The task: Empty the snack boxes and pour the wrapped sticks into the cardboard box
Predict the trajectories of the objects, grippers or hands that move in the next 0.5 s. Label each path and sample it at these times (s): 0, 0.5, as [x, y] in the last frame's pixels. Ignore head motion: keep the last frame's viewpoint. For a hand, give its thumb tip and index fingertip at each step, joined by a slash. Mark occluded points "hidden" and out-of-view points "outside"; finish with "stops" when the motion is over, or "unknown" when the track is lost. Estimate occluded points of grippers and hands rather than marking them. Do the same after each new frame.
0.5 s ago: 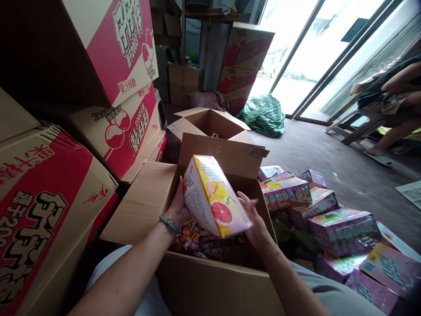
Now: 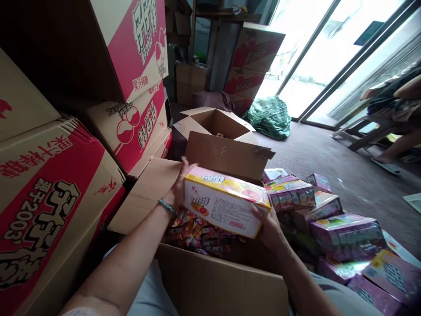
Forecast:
left hand: [185, 163]/[200, 169] [199, 169]/[212, 172]
right hand: [255, 203]/[254, 192] [259, 207]/[250, 200]

